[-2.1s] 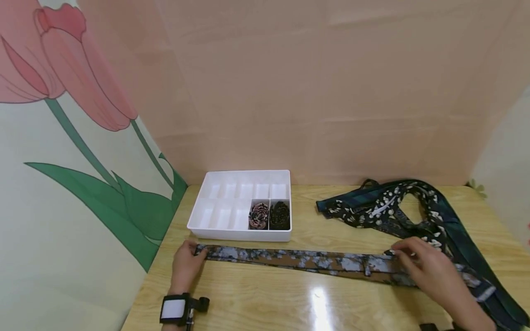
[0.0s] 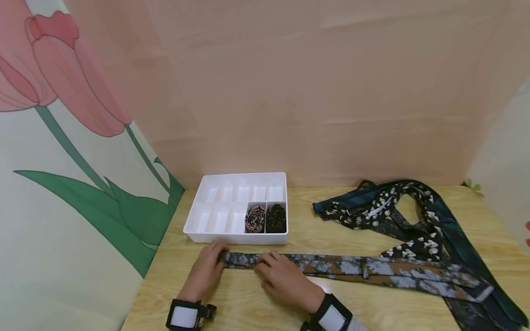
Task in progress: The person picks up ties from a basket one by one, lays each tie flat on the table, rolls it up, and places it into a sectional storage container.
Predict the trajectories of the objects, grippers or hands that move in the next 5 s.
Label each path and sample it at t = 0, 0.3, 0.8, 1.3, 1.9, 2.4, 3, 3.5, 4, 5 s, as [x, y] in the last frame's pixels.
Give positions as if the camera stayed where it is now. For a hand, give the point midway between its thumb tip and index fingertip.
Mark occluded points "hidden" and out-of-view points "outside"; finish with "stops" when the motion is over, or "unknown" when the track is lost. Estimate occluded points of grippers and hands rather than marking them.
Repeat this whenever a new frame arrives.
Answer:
brown and blue floral tie: [343, 267] [342, 266] [344, 266] [343, 266] [342, 269] [340, 270] [336, 275] [334, 274] [331, 274] [326, 277]
left hand: [240, 257] [242, 262] [241, 262] [247, 263] [256, 267] [261, 269] [264, 270] [267, 271] [269, 269] [275, 271]
right hand: [272, 274] [270, 272] [246, 259] [251, 260] [258, 265] [262, 267] [270, 274] [270, 272] [274, 271] [278, 272]

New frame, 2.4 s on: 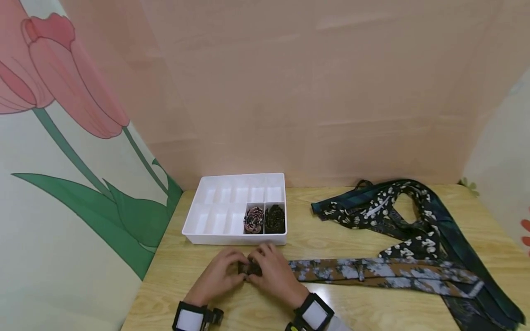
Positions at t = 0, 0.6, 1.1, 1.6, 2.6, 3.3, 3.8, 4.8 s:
brown and blue floral tie: [340, 270] [335, 275] [334, 274] [330, 274] [325, 277] [327, 279] [324, 279] [268, 275]
left hand: [260, 270] [264, 271] [266, 272] [269, 270] [274, 272] [277, 273] [280, 274] [281, 275]
right hand: [261, 268] [269, 275] [269, 273] [273, 272] [278, 273] [279, 274] [283, 275] [284, 276]

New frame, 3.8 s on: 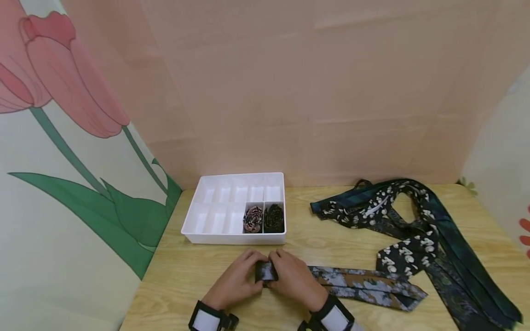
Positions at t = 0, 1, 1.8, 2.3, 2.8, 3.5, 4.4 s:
brown and blue floral tie: [323, 279] [267, 274] [269, 275] [268, 272] [273, 274] [275, 275] [283, 276]
left hand: [279, 273] [280, 275] [279, 275] [280, 274] [287, 277] [285, 276] [293, 277]
right hand: [282, 274] [283, 275] [290, 277] [286, 274] [290, 275] [301, 276] [309, 278]

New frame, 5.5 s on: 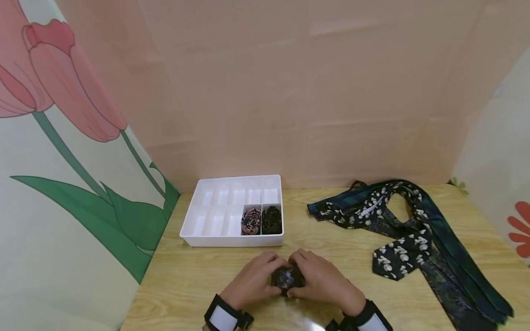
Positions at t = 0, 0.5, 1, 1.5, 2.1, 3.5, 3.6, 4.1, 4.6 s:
brown and blue floral tie: [287, 278] [287, 279] [289, 281] [288, 281] [286, 280] [283, 267] [282, 267] [266, 255] [225, 215]
left hand: [300, 278] [301, 280] [302, 282] [301, 281] [303, 283] [301, 268] [301, 268] [284, 255] [242, 214]
right hand: [304, 279] [304, 280] [307, 282] [306, 282] [301, 282] [303, 268] [303, 268] [300, 246] [295, 224]

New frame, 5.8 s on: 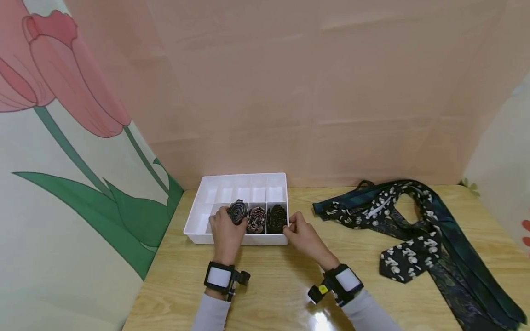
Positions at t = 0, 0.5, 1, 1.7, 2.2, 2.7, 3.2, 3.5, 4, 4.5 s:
black tie with white flowers: [383, 204] [383, 204] [383, 204] [383, 204] [383, 204] [384, 202] [383, 212] [380, 215] [352, 240] [339, 242]
left hand: [251, 214] [251, 213] [252, 214] [250, 217] [255, 225] [284, 227] [329, 258] [313, 255] [273, 245] [229, 235]
right hand: [300, 226] [300, 226] [300, 226] [300, 226] [330, 220] [353, 227] [331, 250] [347, 237] [440, 229] [429, 231]

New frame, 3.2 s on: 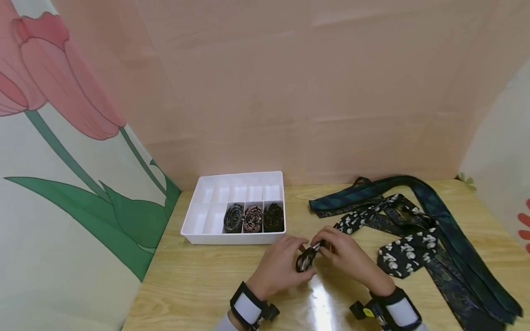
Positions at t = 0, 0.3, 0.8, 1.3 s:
black tie with white flowers: [377, 208] [374, 211] [348, 236] [334, 238]
left hand: [325, 255] [309, 252] [270, 243] [227, 235]
right hand: [328, 247] [343, 234] [435, 224] [425, 226]

